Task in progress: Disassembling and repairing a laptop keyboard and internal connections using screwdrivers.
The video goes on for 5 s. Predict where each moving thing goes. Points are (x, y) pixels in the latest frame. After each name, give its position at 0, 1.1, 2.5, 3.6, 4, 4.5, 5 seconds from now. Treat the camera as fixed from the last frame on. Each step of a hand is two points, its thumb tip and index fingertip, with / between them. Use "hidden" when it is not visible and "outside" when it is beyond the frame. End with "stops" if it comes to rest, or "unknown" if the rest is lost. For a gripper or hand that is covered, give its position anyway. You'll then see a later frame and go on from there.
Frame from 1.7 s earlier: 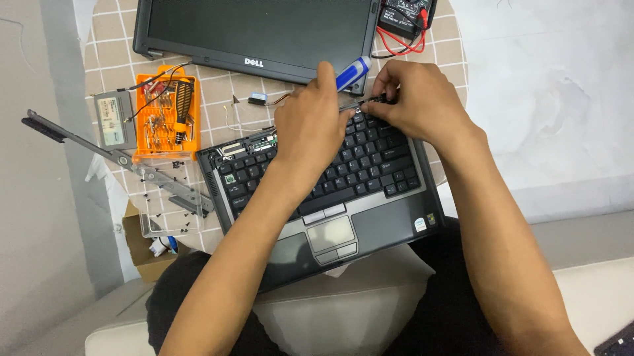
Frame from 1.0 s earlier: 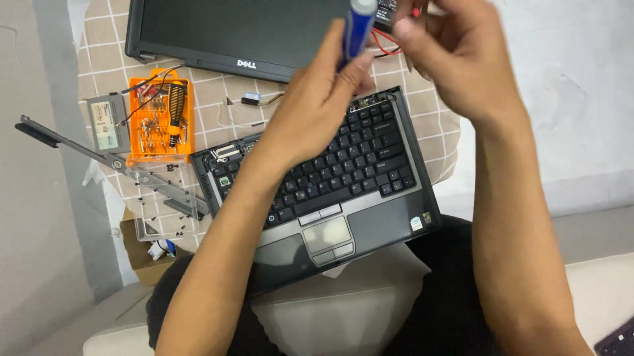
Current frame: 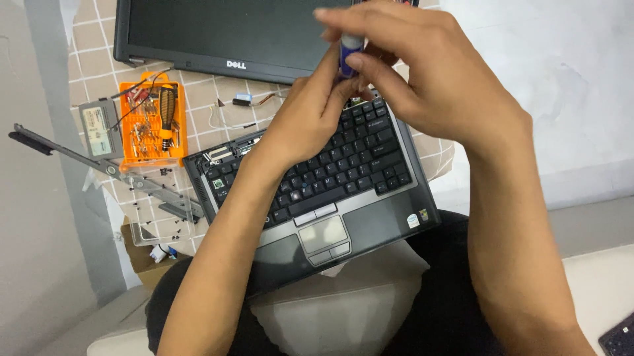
blue-handled screwdriver: (350, 61) (360, 72) hidden hidden hidden hidden hidden
left hand: (348, 83)/(358, 61) (364, 99)/(351, 38) (345, 84)/(321, 65) (365, 80)/(340, 59) (352, 87)/(328, 58) (345, 91)/(320, 56) (352, 88)/(321, 52)
right hand: (354, 63)/(317, 16) (359, 84)/(359, 56) (340, 58)/(349, 48) (347, 34)/(362, 28) (341, 54)/(345, 47) (337, 58)/(339, 47) (337, 60)/(341, 46)

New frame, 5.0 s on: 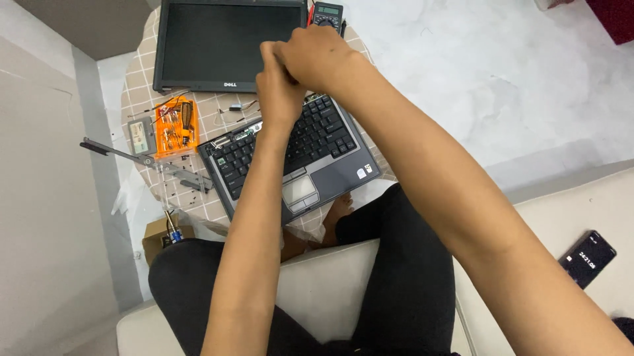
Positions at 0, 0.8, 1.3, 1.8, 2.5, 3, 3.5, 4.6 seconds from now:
blue-handled screwdriver: hidden hidden hidden hidden (262, 70) (123, 166) (180, 135) (355, 79)
left hand: (305, 74)/(283, 51) (304, 84)/(281, 63) (303, 85)/(282, 59) (306, 86)/(284, 59) (280, 80)/(261, 62) (122, 149)/(113, 148) (173, 115)/(167, 119) (160, 85)/(148, 82)
right hand: (296, 64)/(298, 57) (308, 69)/(305, 52) (292, 69)/(308, 61) (299, 71)/(295, 58) (323, 79)/(338, 45) (374, 145)/(372, 139) (338, 110)/(339, 108) (367, 88)/(364, 79)

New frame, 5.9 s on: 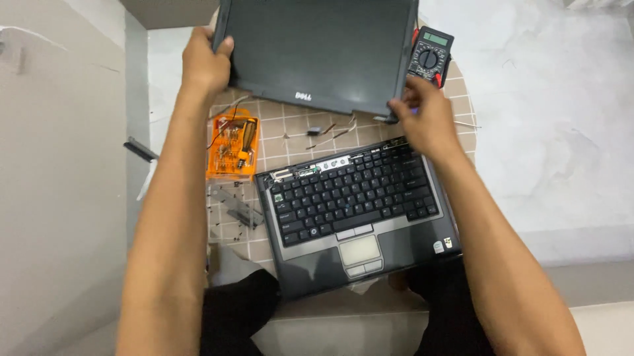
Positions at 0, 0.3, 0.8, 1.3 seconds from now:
Dell laptop display panel: (315, 42) (312, 34) (317, 84) (333, 106)
left hand: (225, 42)/(215, 38) (180, 52)/(153, 1) (198, 124)/(157, 76) (199, 135)/(150, 90)
right hand: (397, 105)/(406, 79) (452, 60)/(462, 17) (492, 65)/(489, 22) (528, 73)/(521, 28)

